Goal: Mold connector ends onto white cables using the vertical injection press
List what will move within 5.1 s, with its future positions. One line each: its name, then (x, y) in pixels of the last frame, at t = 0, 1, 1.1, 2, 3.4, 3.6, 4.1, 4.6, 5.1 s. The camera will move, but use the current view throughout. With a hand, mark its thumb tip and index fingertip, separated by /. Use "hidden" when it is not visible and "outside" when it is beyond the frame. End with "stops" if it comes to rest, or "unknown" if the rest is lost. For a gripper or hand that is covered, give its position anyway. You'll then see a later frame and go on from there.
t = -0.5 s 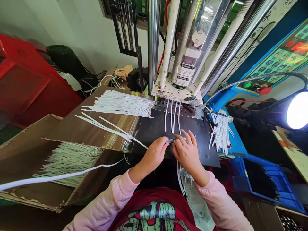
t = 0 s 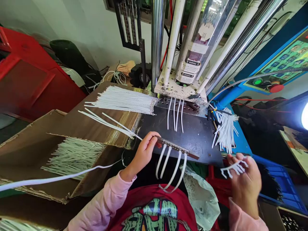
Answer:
slotted metal fixture bar: (177, 148) (167, 139) (177, 132) (176, 136) (154, 135) (158, 136) stops
bunch of four white cables: (171, 168) (165, 169) (168, 169) (83, 88) (112, 123) (105, 121) hidden hidden hidden
white cable: hidden hidden hidden hidden hidden hidden hidden (148, 121) (193, 126)
white cable: hidden hidden hidden hidden hidden hidden hidden (148, 117) (63, 80)
left hand: (157, 138)/(161, 139) (162, 155)/(160, 171) (165, 162)/(162, 179) (110, 84)/(112, 62) (122, 132)/(128, 127) (139, 112)/(142, 110) (149, 108)/(150, 110) (146, 111)/(147, 113) (68, 41)/(68, 26)
right hand: (242, 157)/(239, 165) (169, 145)/(174, 148) (179, 140)/(183, 145) (175, 144)/(178, 142) (158, 138)/(157, 135) (155, 122)/(154, 121) (155, 115)/(154, 117) (161, 124)/(160, 126) (213, 110)/(215, 108)

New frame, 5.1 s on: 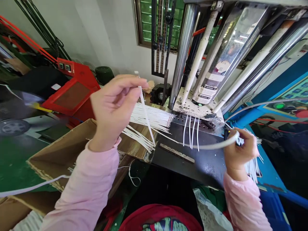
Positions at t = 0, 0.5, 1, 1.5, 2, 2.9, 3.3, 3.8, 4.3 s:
white cable: (212, 146) (204, 192) (194, 193) (193, 193) (193, 191) (190, 197) stops
white cable: (146, 116) (173, 173) (157, 165) (161, 172) stops
white cable: (163, 135) (163, 135) (163, 135) (163, 135) (163, 135) (171, 136) (175, 144) (237, 187) (203, 195)
left hand: (142, 89)/(148, 84) (173, 148)/(176, 148) (175, 148)/(176, 149) (174, 149)/(177, 150) (173, 148)/(175, 150) (173, 151)/(176, 153) (164, 130)/(169, 130) (172, 123)/(175, 124) unknown
right hand: (233, 132)/(234, 130) (184, 153)/(181, 155) (182, 153)/(181, 154) (182, 154)/(180, 155) (183, 154)/(179, 154) (192, 145)/(190, 145) (195, 152)/(194, 153) (221, 153)/(221, 152) (187, 157)/(185, 157)

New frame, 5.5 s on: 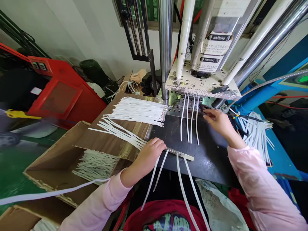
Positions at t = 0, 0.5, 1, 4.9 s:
slotted metal fixture bar: (176, 152) (177, 152) (186, 141) hidden
slotted metal fixture bar: hidden hidden (195, 117) (203, 155)
bunch of four white cables: (190, 119) (190, 119) (210, 158) (214, 181)
white plastic runner scrap: hidden hidden (198, 120) (204, 159)
white cable: (184, 194) (178, 174) (188, 176) (191, 124)
white cable: (160, 171) (160, 172) (169, 171) (183, 122)
white cable: (196, 194) (191, 176) (202, 176) (196, 124)
white cable: (151, 182) (154, 172) (163, 170) (180, 122)
left hand: (164, 149)/(166, 151) (162, 149)/(167, 145) (167, 145)/(171, 143) (182, 100)/(187, 96)
right hand: (204, 116)/(203, 112) (198, 92)/(200, 89) (213, 104)/(211, 109) (205, 103)/(199, 96)

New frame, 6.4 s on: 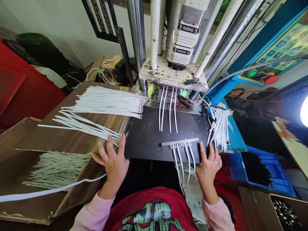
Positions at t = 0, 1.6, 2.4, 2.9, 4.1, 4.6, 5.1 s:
slotted metal fixture bar: (180, 142) (156, 142) (154, 141) (159, 138) (142, 148) stops
bunch of four white cables: (184, 166) (147, 172) (148, 172) (154, 175) (92, 130) (86, 129) hidden
white plastic runner scrap: (180, 146) (225, 185) hidden hidden hidden hidden hidden
white cable: hidden hidden hidden hidden (125, 114) (141, 115) (216, 152)
left hand: (125, 156)/(123, 136) (136, 137)/(139, 136) (153, 157)/(153, 171) (172, 162)/(170, 178) (121, 127)/(123, 122) (121, 109)/(126, 111) (144, 114)/(145, 116)
right hand: (200, 158)/(202, 144) (218, 171)/(221, 174) (162, 144)/(167, 146) (170, 140)/(174, 143) (138, 119)/(140, 118) (158, 114)/(158, 115) (201, 123)/(201, 118)

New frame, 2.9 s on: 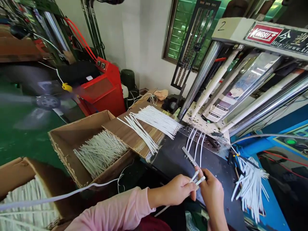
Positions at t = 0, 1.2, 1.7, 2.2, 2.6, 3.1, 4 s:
slotted metal fixture bar: (192, 160) (180, 162) (180, 162) (180, 162) (180, 162) (180, 162) (177, 167)
bunch of four white cables: (185, 188) (143, 134) (140, 131) hidden hidden hidden hidden
white cable: hidden (166, 132) (177, 137) (246, 198) (201, 213) (193, 213) (193, 212)
white cable: hidden hidden hidden hidden hidden (177, 176) (161, 202)
left hand: (202, 185)/(194, 204) (163, 140)/(163, 136) (165, 127)/(166, 129) (176, 137)/(176, 139) (181, 126)/(183, 128) (167, 127)/(172, 128) (175, 161)/(176, 165)
right hand: (198, 168)/(197, 174) (171, 139)/(173, 138) (189, 141)/(188, 143) (232, 164)/(232, 160) (187, 169)/(184, 169) (186, 170)/(183, 170) (182, 173)/(178, 165)

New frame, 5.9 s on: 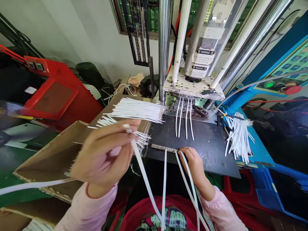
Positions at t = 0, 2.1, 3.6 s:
slotted metal fixture bar: hidden (192, 107) (192, 154)
slotted metal fixture bar: (167, 149) (177, 148) hidden
white plastic runner scrap: hidden (191, 108) (194, 158)
white cable: (186, 118) (192, 131) hidden
white cable: (180, 117) (184, 132) hidden
white cable: (191, 119) (198, 134) hidden
white cable: (177, 117) (181, 131) hidden
white cable: (189, 191) (195, 168) hidden
white cable: (164, 189) (173, 165) hidden
white cable: (193, 187) (199, 166) hidden
white cable: (145, 178) (166, 163) hidden
left hand: (135, 133)/(135, 132) (162, 147)/(167, 144) unknown
right hand: (182, 153)/(178, 153) (206, 101)/(203, 106) unknown

